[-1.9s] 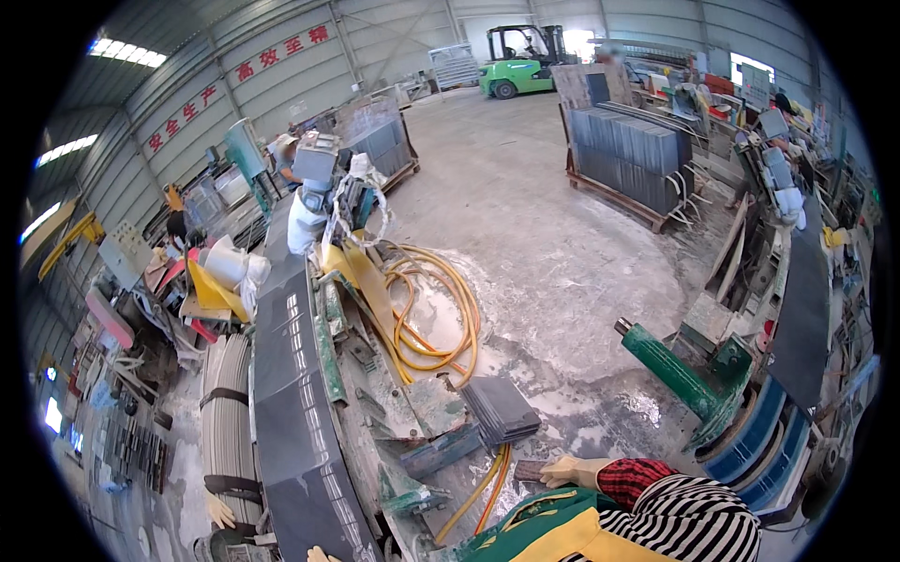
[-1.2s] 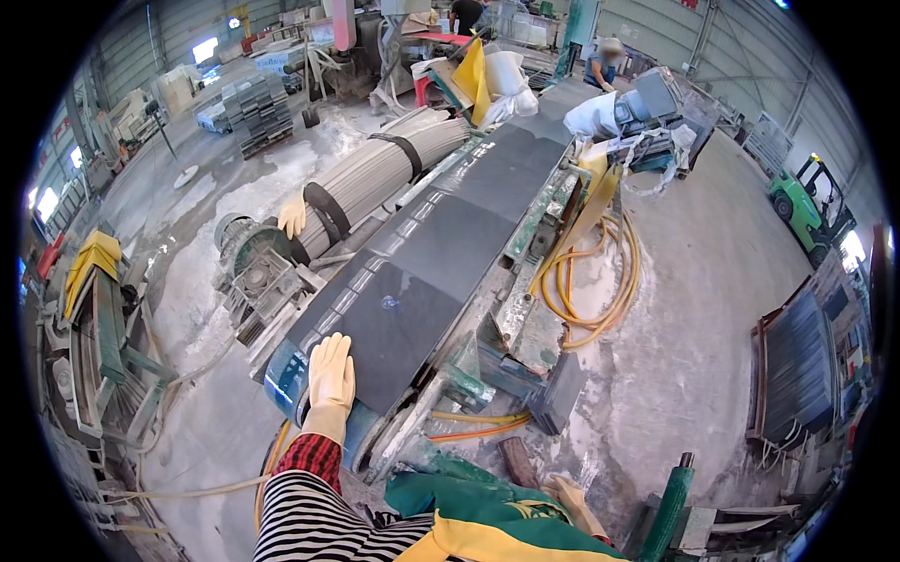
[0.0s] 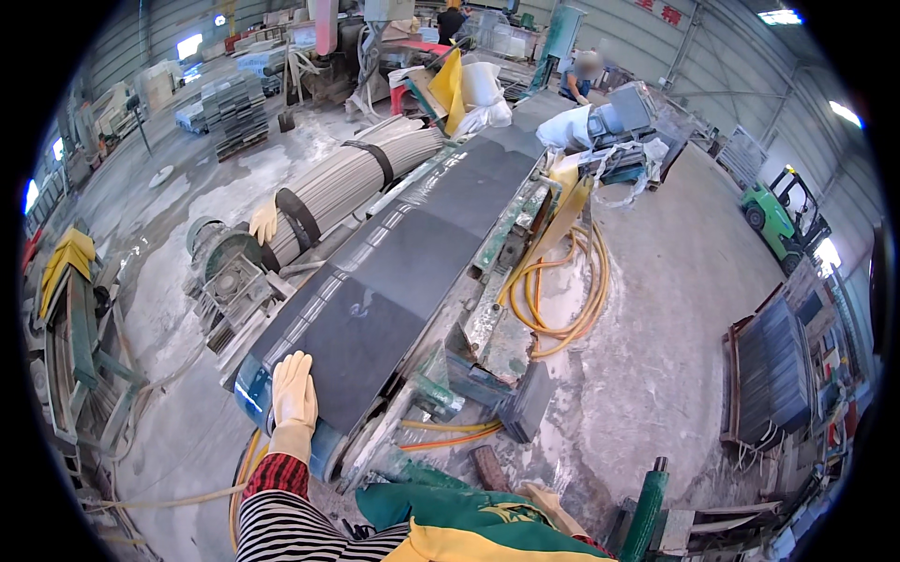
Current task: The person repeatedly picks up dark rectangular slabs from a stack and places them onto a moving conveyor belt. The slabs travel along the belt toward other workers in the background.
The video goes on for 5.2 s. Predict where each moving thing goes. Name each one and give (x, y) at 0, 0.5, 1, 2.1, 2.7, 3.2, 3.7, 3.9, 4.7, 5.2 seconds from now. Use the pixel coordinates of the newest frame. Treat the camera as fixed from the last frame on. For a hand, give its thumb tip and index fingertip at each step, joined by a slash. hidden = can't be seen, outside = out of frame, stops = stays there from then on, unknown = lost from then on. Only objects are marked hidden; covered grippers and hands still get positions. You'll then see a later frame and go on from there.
dark rectangular stone slab: (342, 340) (342, 340) (331, 348) (328, 342) (444, 402) outside outside outside outside outside
left hand: (309, 377)/(308, 357) (305, 380)/(305, 363) (288, 392)/(265, 375) (276, 350)/(289, 346) (346, 420)/(378, 388) outside/(620, 559) outside outside outside outside
right hand: (526, 484)/(521, 486) (526, 484)/(520, 484) (518, 482)/(512, 482) (526, 482)/(522, 477) (546, 491)/(529, 469) outside outside outside outside outside

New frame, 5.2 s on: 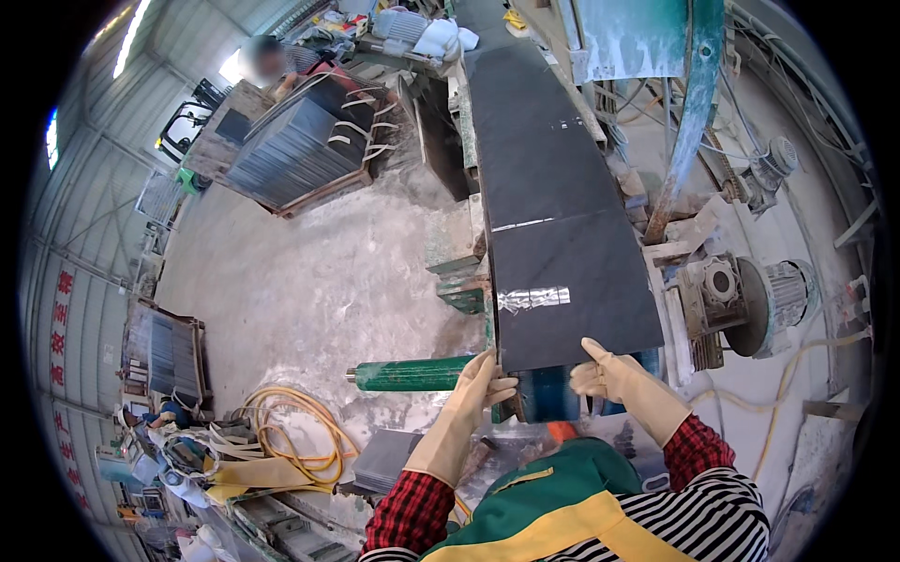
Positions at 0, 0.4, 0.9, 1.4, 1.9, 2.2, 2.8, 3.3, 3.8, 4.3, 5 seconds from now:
dark rectangular stone slab: (574, 288) (536, 305) (536, 305) (536, 305) (536, 305) (536, 305) (536, 305) (536, 305) (536, 305) (536, 305) hidden
left hand: (490, 359)/(497, 354) (424, 446)/(432, 442) outside/(357, 559) outside outside outside outside stops
right hand: (585, 342)/(576, 369) (591, 311)/(567, 310) (412, 430)/(410, 433) (431, 466)/(433, 466) (412, 485)/(417, 482) (418, 483)/(421, 482) (432, 493)/(438, 494) (419, 505)/(425, 507) (424, 507)/(431, 510) (426, 504)/(434, 506) (418, 505)/(420, 510)

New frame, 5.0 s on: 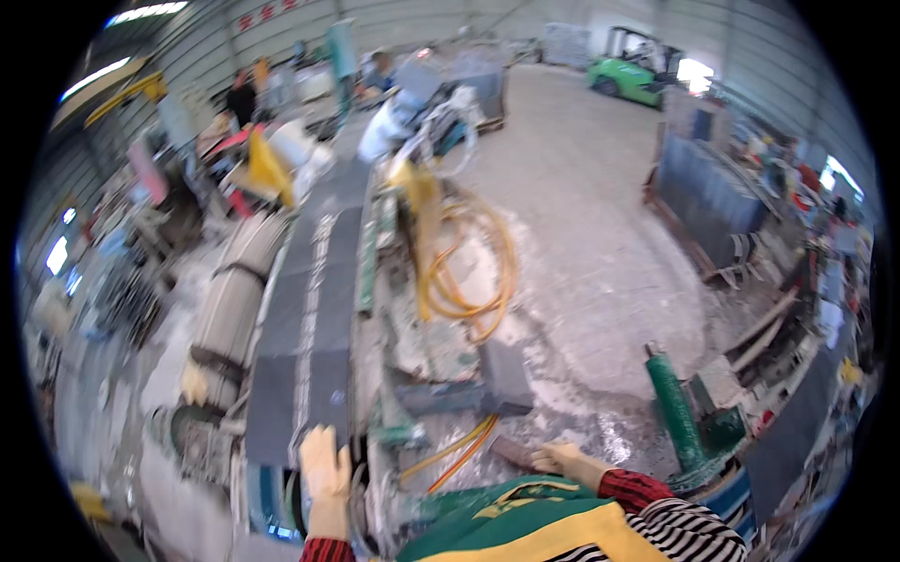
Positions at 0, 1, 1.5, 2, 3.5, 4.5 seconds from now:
dark rectangular stone slab: (298, 407) (298, 407) (298, 407) (298, 407) (277, 426) (653, 475)
left hand: (343, 447)/(332, 428) (346, 400)/(333, 379) (272, 456)/(254, 448) (269, 431)/(252, 420) (292, 461)/(289, 439) (508, 483)/(524, 464)
right hand: (549, 446)/(543, 449) (547, 451)/(544, 454) (538, 454)/(533, 458) (540, 452)/(537, 454) (554, 452)/(552, 451) (631, 480)/(611, 468)

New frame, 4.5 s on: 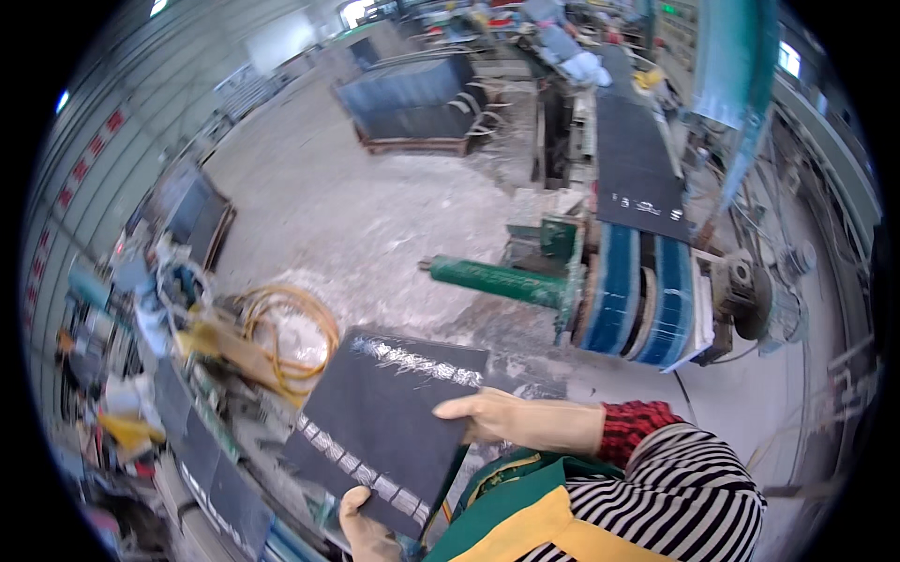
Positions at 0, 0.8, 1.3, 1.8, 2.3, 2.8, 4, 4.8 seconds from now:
dark rectangular stone slab: (385, 421) (650, 292) (653, 261) (647, 254) (650, 249) (639, 247) stops
left hand: (362, 492)/(373, 465) (587, 299)/(581, 298) (595, 274)/(592, 273) (595, 271)/(592, 266) (588, 268)/(577, 265) (445, 331)/(437, 334) (297, 533)/(270, 535) (296, 526)/(277, 522)
right hand: (439, 409)/(424, 411) (655, 351)/(650, 350) (664, 316)/(659, 313) (657, 324)/(649, 325) (654, 327)/(642, 341) (588, 330)/(575, 339) (399, 467)/(403, 465) (416, 415)/(419, 418)

